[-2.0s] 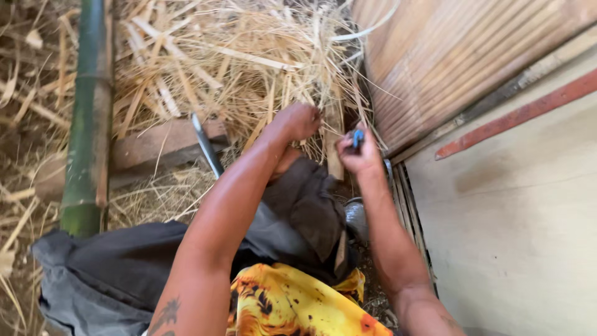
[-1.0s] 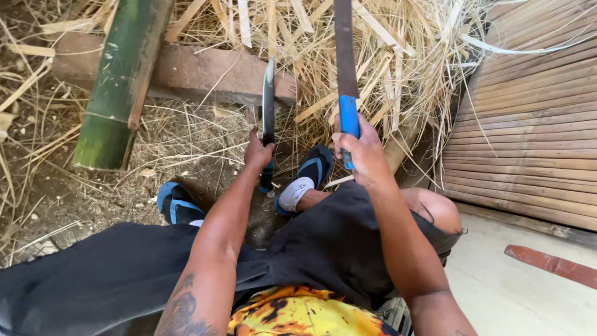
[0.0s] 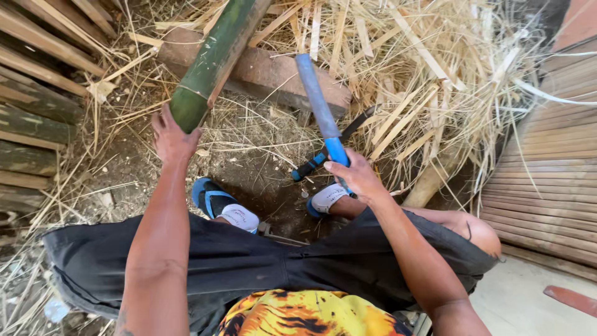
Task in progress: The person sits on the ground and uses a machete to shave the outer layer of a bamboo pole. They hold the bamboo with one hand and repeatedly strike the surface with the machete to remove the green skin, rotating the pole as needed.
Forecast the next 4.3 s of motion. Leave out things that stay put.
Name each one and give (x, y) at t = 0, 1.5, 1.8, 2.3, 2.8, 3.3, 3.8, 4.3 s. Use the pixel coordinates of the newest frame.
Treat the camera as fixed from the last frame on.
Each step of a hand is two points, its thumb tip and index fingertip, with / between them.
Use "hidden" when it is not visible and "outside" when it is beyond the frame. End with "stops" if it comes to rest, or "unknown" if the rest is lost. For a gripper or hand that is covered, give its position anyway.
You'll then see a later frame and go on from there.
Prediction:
blue-handled machete: (325, 117) (313, 106) (309, 108) (322, 113) (283, 158) (290, 142) (296, 135) (297, 132)
green bamboo pole: (219, 54) (282, 85) (284, 94) (311, 97) (322, 96) (314, 99) stops
left hand: (199, 133)/(163, 104) (272, 166)/(247, 125) (283, 174)/(257, 132) (300, 179)/(285, 138) (291, 167)/(290, 160) (278, 166)/(287, 158) stops
right hand: (326, 165)/(330, 160) (313, 162)/(321, 161) (320, 152)/(329, 141) (330, 153)/(339, 151) (318, 178)/(326, 168) (322, 167)/(326, 164) (323, 161)/(328, 154) (330, 161)/(333, 153)

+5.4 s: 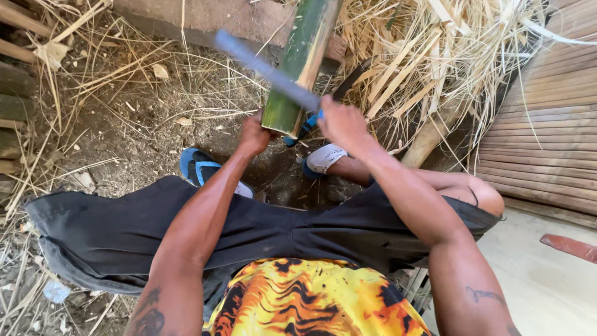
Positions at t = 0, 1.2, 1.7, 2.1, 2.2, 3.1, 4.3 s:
blue-handled machete: (286, 86) (282, 91) (277, 113) (298, 67) (345, 45) (339, 35) (289, 103)
right hand: (324, 116)/(330, 111) (321, 123)/(325, 116) (321, 121)/(326, 112) (331, 100)/(339, 92) (345, 90)/(354, 86) (355, 75)/(362, 65) (334, 123)/(333, 116)

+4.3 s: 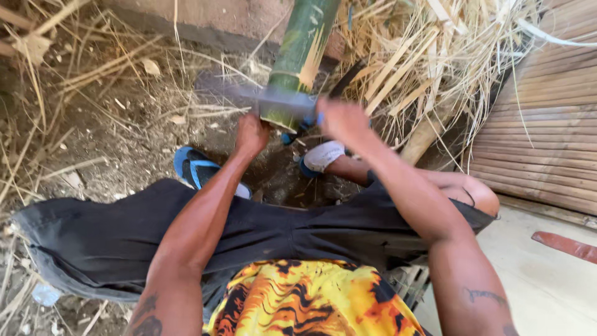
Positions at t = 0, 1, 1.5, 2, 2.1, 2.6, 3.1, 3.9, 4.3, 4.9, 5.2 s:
blue-handled machete: (280, 102) (276, 108) (287, 78) (273, 90) (274, 87) (269, 109) (312, 54) (276, 111) (272, 107) (278, 91) (301, 57)
green bamboo pole: (301, 54) (304, 48) (297, 52) (287, 61) (290, 56) (295, 51) (297, 54) (305, 48) (307, 49) (308, 48) (307, 41)
left hand: (267, 114)/(266, 107) (269, 119)/(264, 111) (263, 122)/(270, 108) (255, 122)/(254, 114) (251, 122)/(254, 114) (259, 116)/(261, 106) (260, 121)/(263, 112) (267, 121)/(263, 106) (269, 115)/(269, 106) (267, 113)/(269, 109) (266, 116)/(264, 107)
right hand: (326, 121)/(325, 115) (326, 108)/(330, 100) (331, 106)/(334, 98) (308, 116)/(312, 108) (308, 119)/(313, 111) (310, 117)/(316, 108) (336, 95)/(342, 88) (322, 117)/(326, 107) (319, 117)/(323, 112) (326, 104)/(327, 101) (336, 90)/(340, 88)

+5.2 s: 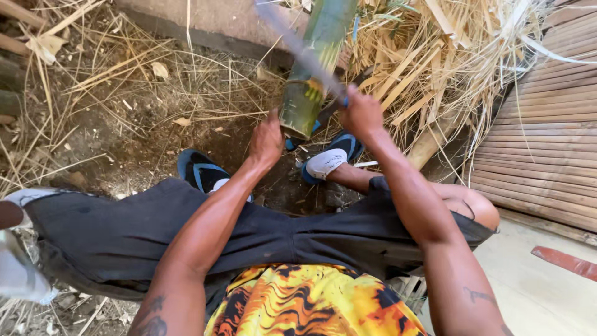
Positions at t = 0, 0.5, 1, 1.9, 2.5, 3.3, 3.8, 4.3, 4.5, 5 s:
blue-handled machete: (313, 67) (330, 62) (285, 100) (292, 95) (287, 83) (276, 97) (282, 89) (300, 64) (325, 61) (314, 76)
green bamboo pole: (320, 51) (312, 61) (312, 58) (308, 62) (305, 56) (300, 64) (295, 68) (295, 73) (301, 69) (317, 57)
left hand: (277, 122)/(275, 114) (284, 134)/(289, 113) (264, 132)/(265, 124) (266, 128)/(266, 112) (264, 127)/(263, 108) (260, 128)/(264, 114) (260, 127)/(265, 116) (258, 128)/(260, 113) (262, 132)/(262, 117) (278, 132)/(281, 115)
right hand: (346, 100)/(350, 98) (347, 104)/(356, 98) (319, 137)/(326, 129) (335, 121)/(334, 110) (325, 116)/(329, 109) (313, 124)/(317, 116) (319, 112)/(323, 109) (334, 101)/(342, 92) (338, 103)/(346, 94) (338, 117)/(346, 110)

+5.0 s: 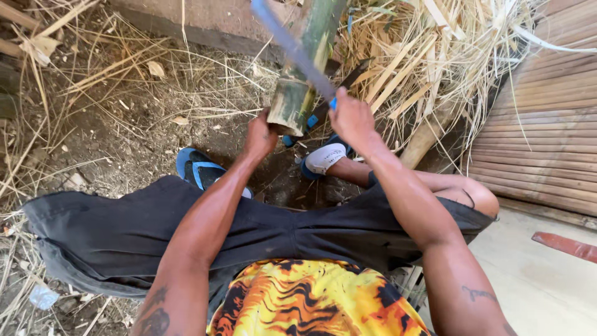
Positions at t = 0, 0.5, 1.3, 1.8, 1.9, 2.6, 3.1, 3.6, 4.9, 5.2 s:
blue-handled machete: (308, 67) (282, 125) (280, 118) (326, 47) (288, 76) (336, 59) (306, 66) (273, 117) (265, 113) (273, 110)
green bamboo pole: (311, 49) (308, 59) (308, 60) (301, 60) (302, 54) (290, 57) (292, 64) (303, 56) stops
left hand: (275, 126)/(277, 109) (277, 126)/(278, 110) (271, 123)/(270, 105) (271, 120)/(272, 104) (270, 121)/(271, 104) (258, 122)/(256, 104) (255, 121)/(254, 109) (269, 123)/(269, 111) (271, 120)/(269, 109) (268, 124)/(267, 105)
right hand: (333, 108)/(340, 101) (325, 126)/(326, 119) (330, 120)/(333, 122) (342, 80)/(349, 72) (327, 105)/(330, 100) (340, 96)/(348, 94) (328, 108)/(337, 104) (313, 137)/(317, 127) (316, 116)/(315, 114) (320, 116)/(321, 112)

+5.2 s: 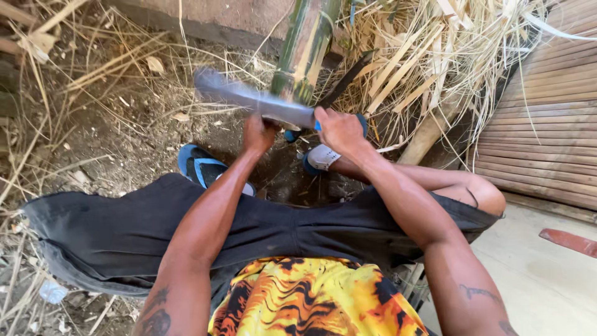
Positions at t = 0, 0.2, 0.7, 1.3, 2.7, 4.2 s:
blue-handled machete: (278, 110) (294, 61) (301, 78) (301, 79) (279, 121) (278, 122)
right hand: (326, 115)/(327, 111) (327, 107)/(331, 99) (342, 112)/(342, 106) (339, 109)/(338, 100) (324, 135)/(323, 126) (324, 127)/(325, 122)

